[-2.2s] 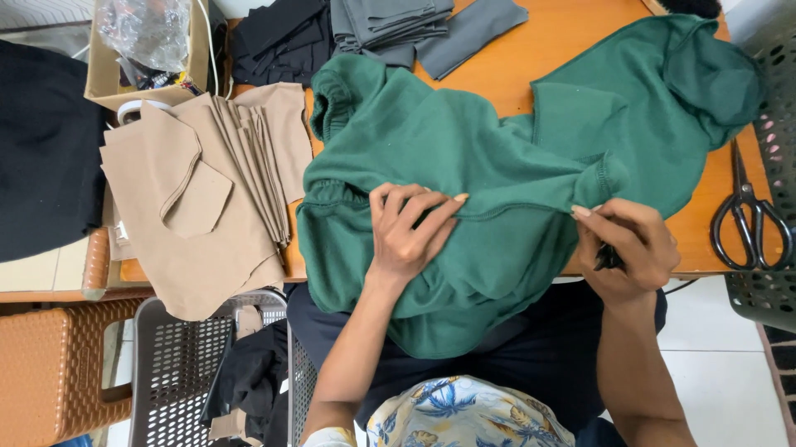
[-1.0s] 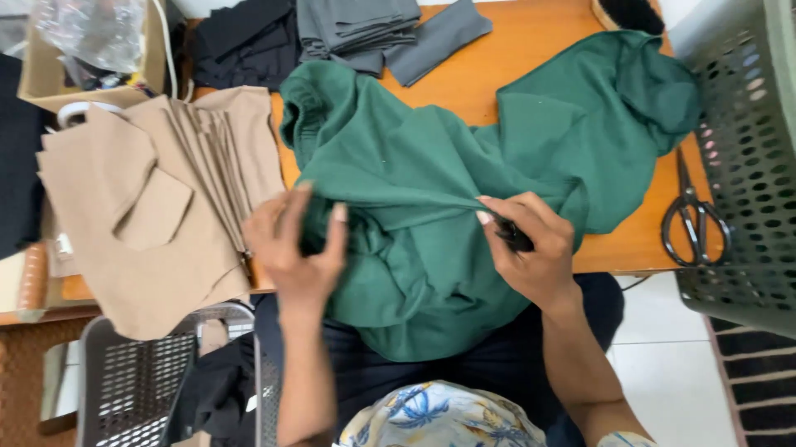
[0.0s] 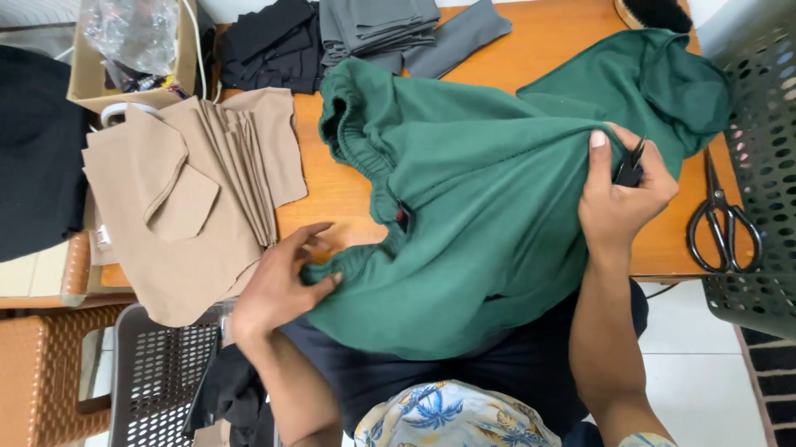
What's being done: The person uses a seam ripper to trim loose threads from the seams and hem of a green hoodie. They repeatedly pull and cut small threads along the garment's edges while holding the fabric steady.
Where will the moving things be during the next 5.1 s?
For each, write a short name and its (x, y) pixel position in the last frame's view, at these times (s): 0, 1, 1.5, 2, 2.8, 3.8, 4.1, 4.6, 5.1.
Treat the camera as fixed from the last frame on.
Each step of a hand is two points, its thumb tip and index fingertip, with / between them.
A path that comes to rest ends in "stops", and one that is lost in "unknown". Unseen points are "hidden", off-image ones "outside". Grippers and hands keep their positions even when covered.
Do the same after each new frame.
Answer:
green fleece garment: (466, 211) (461, 221) (461, 192) (472, 202) (472, 192) (434, 204) stops
small black thread snips: (629, 168) (614, 175) (468, 248) (450, 226) (489, 227) (490, 252) (637, 261) (593, 282) (604, 269)
left hand: (339, 276)/(333, 225) (378, 204)/(377, 198) (374, 192)/(373, 186) (377, 194)/(378, 188) (403, 219)/(385, 183) (315, 142)/(320, 172) (287, 121)/(292, 145) (281, 156)/(247, 149) (370, 325)/(344, 311)
right hand: (607, 134)/(608, 128) (592, 145)/(596, 133) (430, 231)/(436, 211) (399, 212)/(407, 203) (426, 211)/(446, 218) (440, 231)/(445, 222) (605, 224)/(613, 230) (553, 255)/(599, 244) (564, 234)/(574, 234)

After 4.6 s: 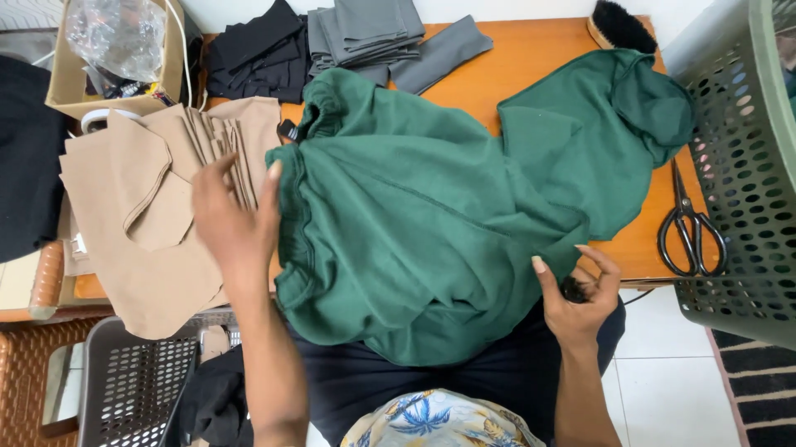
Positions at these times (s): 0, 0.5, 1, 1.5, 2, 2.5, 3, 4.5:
green fleece garment: (423, 217) (419, 219) (409, 219) (398, 221) (422, 163) (399, 157) (430, 140) (390, 135)
small black thread snips: (575, 289) (585, 276) (588, 274) (626, 233) (568, 146) (570, 165) (585, 152) (587, 165)
left hand: (271, 166)/(236, 159) (357, 336)/(331, 322) (410, 313)/(385, 283) (291, 272)/(282, 235) (399, 157)/(336, 95) (339, 257)/(332, 205) (420, 31)/outside (366, 184)/(351, 163)
right hand: (537, 263)/(579, 252) (546, 243)/(556, 242) (547, 247)/(556, 247) (582, 207)/(616, 208) (534, 135)/(558, 101) (536, 157)/(540, 148) (552, 132)/(547, 159) (563, 138)/(553, 178)

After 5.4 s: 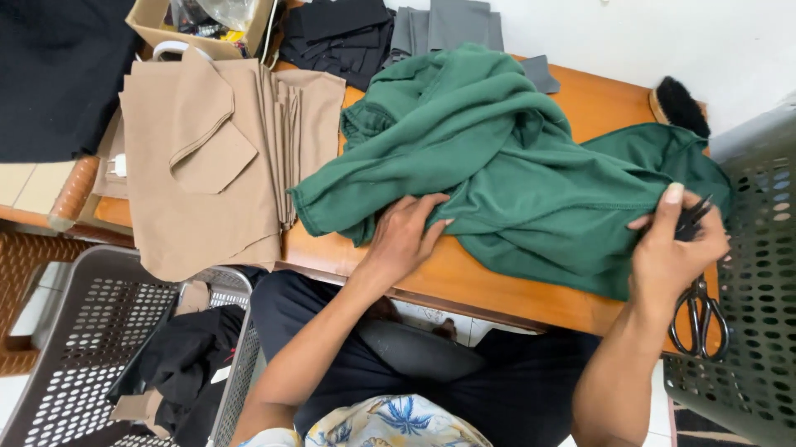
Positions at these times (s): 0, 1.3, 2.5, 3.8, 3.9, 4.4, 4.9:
green fleece garment: (485, 168) (486, 176) (479, 186) (471, 184) (474, 185) (482, 189) (479, 195)
small black thread snips: (689, 221) (541, 287) (688, 290) (698, 298) (700, 310) (498, 268) (484, 256)
left hand: (449, 220)/(444, 196) (430, 145)/(441, 162) (429, 206)/(413, 205) (399, 182)/(395, 162) (403, 186)/(397, 162) (435, 226)/(407, 162) (434, 242)/(411, 172)
right hand: (679, 188)/(671, 202) (480, 277)/(496, 273) (657, 252)/(653, 260) (686, 263)/(682, 267) (690, 268)/(690, 273) (458, 251)/(467, 241) (444, 245)/(449, 236)

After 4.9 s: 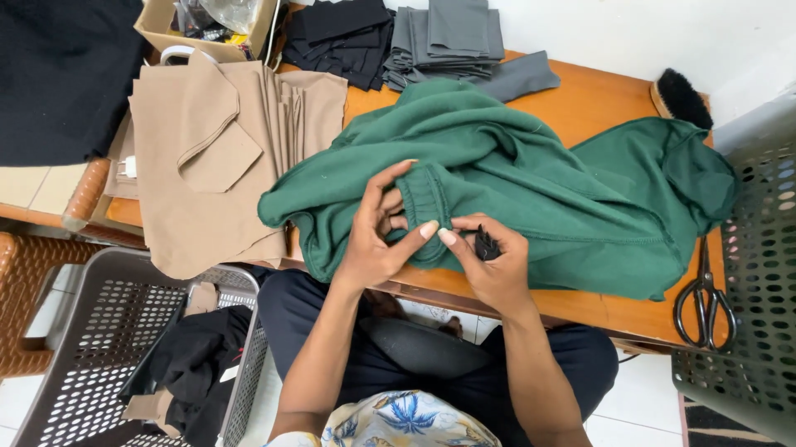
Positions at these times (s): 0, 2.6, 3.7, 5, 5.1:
green fleece garment: (479, 184) (483, 189) (474, 184) (462, 170) (460, 170)
small black thread snips: (485, 245) (493, 244) (486, 251) (613, 217) (601, 217)
left hand: (435, 230)/(411, 162) (321, 413)/(318, 401) (427, 218)/(431, 197) (409, 209)/(401, 178) (397, 191)/(400, 174)
right hand: (446, 234)/(450, 226) (454, 233)/(460, 237) (438, 248)/(453, 214) (567, 211)/(590, 211) (554, 213)/(578, 214)

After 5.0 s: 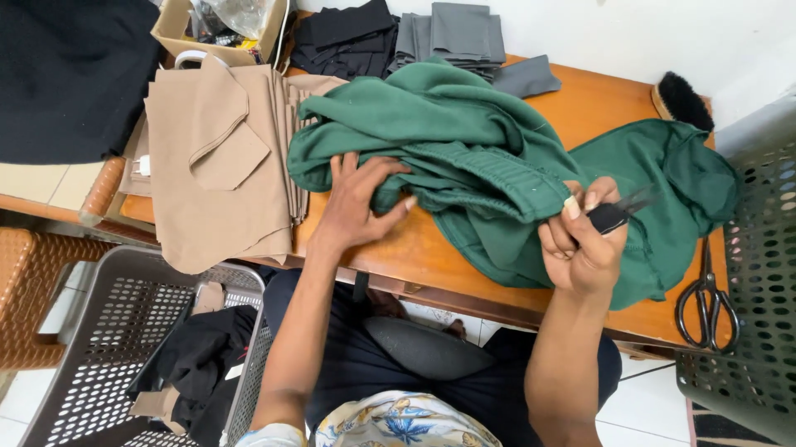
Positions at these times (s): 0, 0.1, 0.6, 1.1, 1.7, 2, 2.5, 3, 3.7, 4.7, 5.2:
small black thread snips: (614, 214) (603, 214) (605, 213) (604, 211) (584, 235) (553, 256) (523, 263) (524, 259) (510, 270) (517, 255) (530, 251)
left hand: (414, 206)/(408, 175) (403, 188)/(406, 171) (384, 180)/(388, 165) (390, 152)/(394, 136) (415, 195)/(406, 188) (458, 230)/(458, 214) (468, 234)/(461, 179) (459, 227)/(439, 172) (459, 226)/(438, 171) (453, 209)/(454, 188) (467, 225)/(442, 168)
right hand: (569, 208)/(592, 207) (557, 210)/(580, 211) (569, 201)/(582, 208) (569, 195)/(581, 205) (539, 223)/(559, 233) (507, 246)/(524, 254) (482, 251)/(495, 229) (479, 248)/(491, 224) (464, 249)/(469, 236) (471, 233)/(476, 235) (495, 219)/(493, 227)

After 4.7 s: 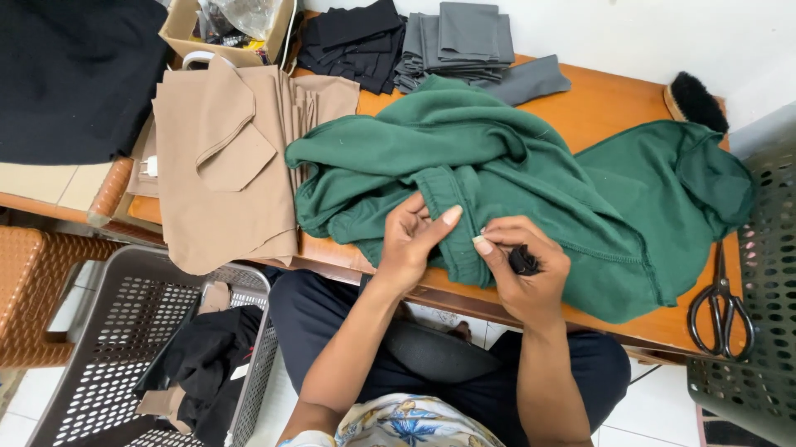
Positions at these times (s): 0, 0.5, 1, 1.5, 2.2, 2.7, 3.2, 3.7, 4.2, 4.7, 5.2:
small black thread snips: (522, 260) (536, 255) (542, 262) (542, 259) (491, 291) (516, 275) (523, 254) (524, 251) (535, 253) stops
left hand: (457, 212)/(458, 190) (472, 228)/(447, 171) (468, 227)/(430, 152) (463, 220)/(426, 157) (461, 231)/(410, 150) (434, 235)/(417, 173) (415, 225)/(411, 176) (425, 206)/(423, 183) stops
right hand: (476, 237)/(481, 239) (501, 222)/(498, 231) (508, 233)/(502, 242) (519, 235)/(501, 241) (467, 259)/(468, 259) (482, 249)/(497, 228) (503, 236)/(514, 217) (505, 230)/(505, 229) (520, 228)/(519, 230) stops

